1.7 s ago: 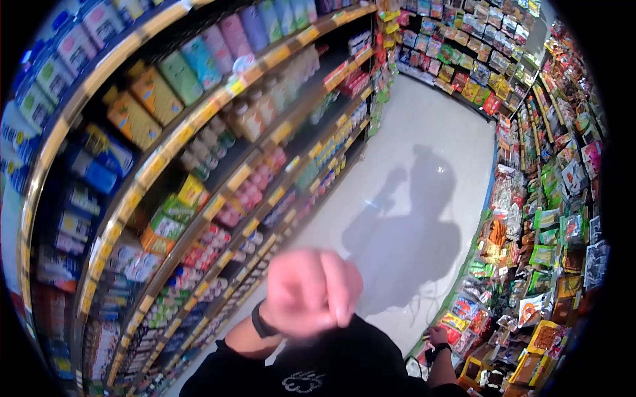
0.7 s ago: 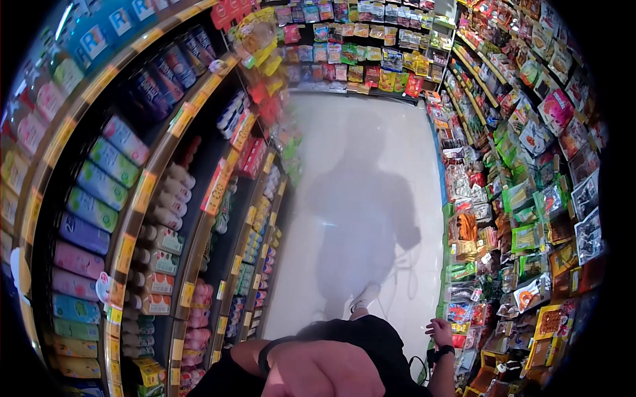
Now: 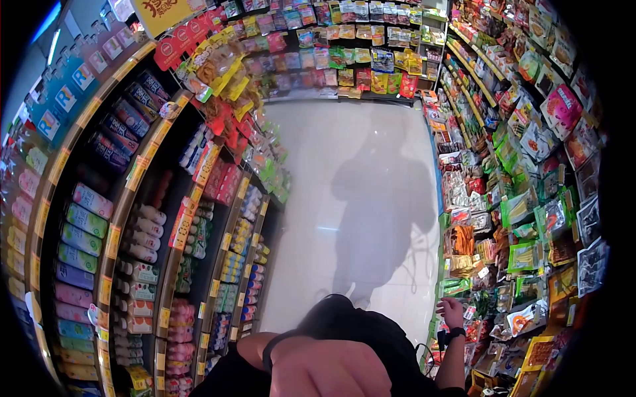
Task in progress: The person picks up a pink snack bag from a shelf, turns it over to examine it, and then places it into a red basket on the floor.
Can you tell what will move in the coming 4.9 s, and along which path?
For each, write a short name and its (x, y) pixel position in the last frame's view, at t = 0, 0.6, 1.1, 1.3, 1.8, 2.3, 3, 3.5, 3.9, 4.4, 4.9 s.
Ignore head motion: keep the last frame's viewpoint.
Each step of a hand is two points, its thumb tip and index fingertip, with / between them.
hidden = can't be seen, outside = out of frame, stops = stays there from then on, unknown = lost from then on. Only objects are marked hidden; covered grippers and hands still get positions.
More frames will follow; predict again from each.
pink snack bag: (561, 109) (561, 109) (561, 109) (561, 109) (561, 109) (561, 109) (561, 109) (558, 104) (551, 105) (554, 129) (551, 173)
left hand: outside (417, 223)/(406, 206) (412, 91)/(396, 91) (421, 81)/(407, 82) (500, 85)/(508, 90) (533, 80)/(540, 85) (537, 101)/(541, 98) (538, 101)/(540, 101) (532, 108)/(538, 115) (531, 120)/(541, 140) (532, 153)/(542, 186)
right hand: (444, 299)/(441, 298) (450, 278)/(447, 277) (462, 207)/(460, 206) (465, 198)/(463, 197) (500, 203)/(497, 202) (529, 188)/(527, 187) (554, 132)/(557, 132) (553, 126)/(555, 126) (546, 129)/(550, 129) (528, 142)/(531, 140) (504, 162)/(505, 161)

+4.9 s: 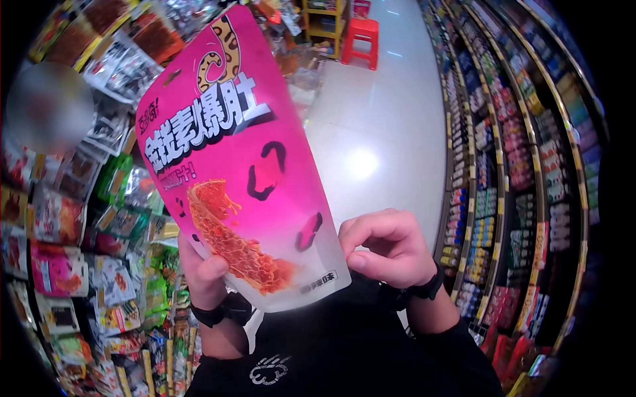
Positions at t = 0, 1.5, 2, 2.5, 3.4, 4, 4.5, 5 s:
pink snack bag: (238, 174) (381, 11) (413, 4) (429, 0) outside outside outside outside
left hand: (217, 257)/(214, 196) (355, 23)/(355, 22) (395, 11)/(392, 9) (417, 9)/(410, 6) outside outside outside outside
right hand: (350, 257)/(343, 259) (404, 50)/(394, 45) (432, 34)/(422, 29) (450, 22)/(439, 15) outside outside outside outside

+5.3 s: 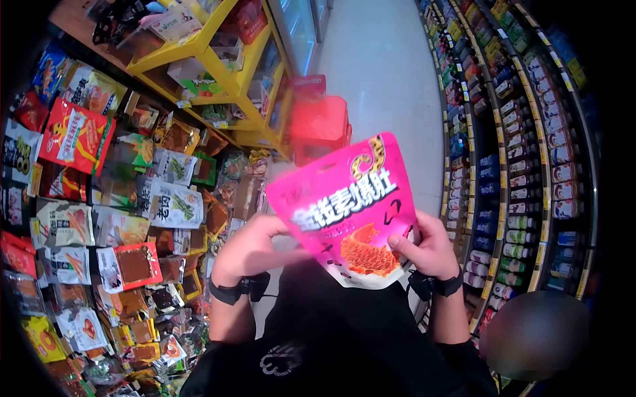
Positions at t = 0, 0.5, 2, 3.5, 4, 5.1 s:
pink snack bag: (348, 211) (317, 184) (313, 105) (309, 98) stops
left hand: (307, 252)/(317, 230) (281, 173)/(281, 178) (299, 89)/(298, 91) (300, 91)/(291, 91) (354, 199)/(358, 203) (421, 244)/(424, 242)
right hand: (395, 233)/(389, 204) (340, 164)/(335, 161) (329, 83)/(329, 85) (339, 79)/(338, 81) (367, 74)/(365, 79) unknown

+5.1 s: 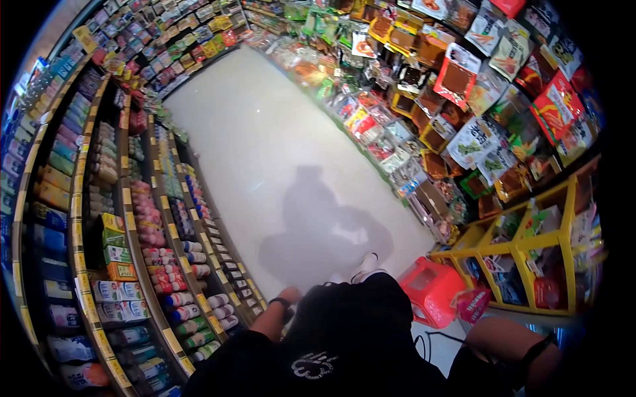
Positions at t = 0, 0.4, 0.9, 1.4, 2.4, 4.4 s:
left hand: (301, 293)/(298, 296) (315, 277)/(311, 280) (314, 242)/(314, 248) (304, 275)/(304, 281) (246, 190)/(245, 195) (210, 128)/(209, 134)

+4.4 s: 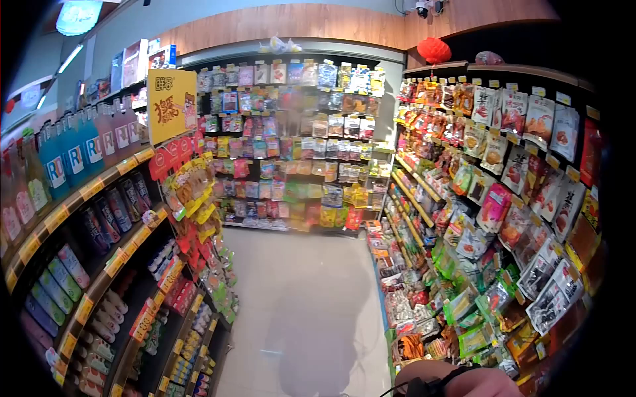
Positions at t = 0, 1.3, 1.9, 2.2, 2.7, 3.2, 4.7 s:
left hand: outside (311, 362)/(306, 364) (314, 341)/(310, 344) (301, 336)/(297, 341) (302, 315)/(302, 320) (320, 315)/(320, 314) (465, 218)/(471, 212)

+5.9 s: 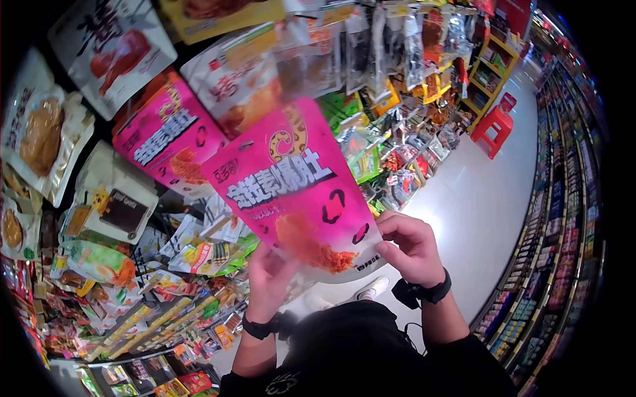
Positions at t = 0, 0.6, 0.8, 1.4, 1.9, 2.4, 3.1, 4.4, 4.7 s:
pink snack bag: (293, 194) (513, 197) (540, 211) (563, 250) (573, 216) (574, 170) (572, 154) (556, 115) (549, 101)
left hand: (301, 259)/(289, 227) (465, 242)/(464, 218) (501, 240)/(500, 222) (542, 258)/(543, 244) (556, 225)/(554, 214) (561, 183)/(558, 177) (560, 164)/(556, 158) (552, 123)/(546, 117) (544, 109)/(539, 105)
right hand: (379, 244)/(371, 235) (518, 240)/(517, 235) (536, 249)/(537, 245) (553, 306)/(558, 299) (593, 261)/(593, 255) (596, 199)/(596, 196) (600, 180)/(596, 181) (576, 128)/(575, 128) (570, 112)/(569, 111)

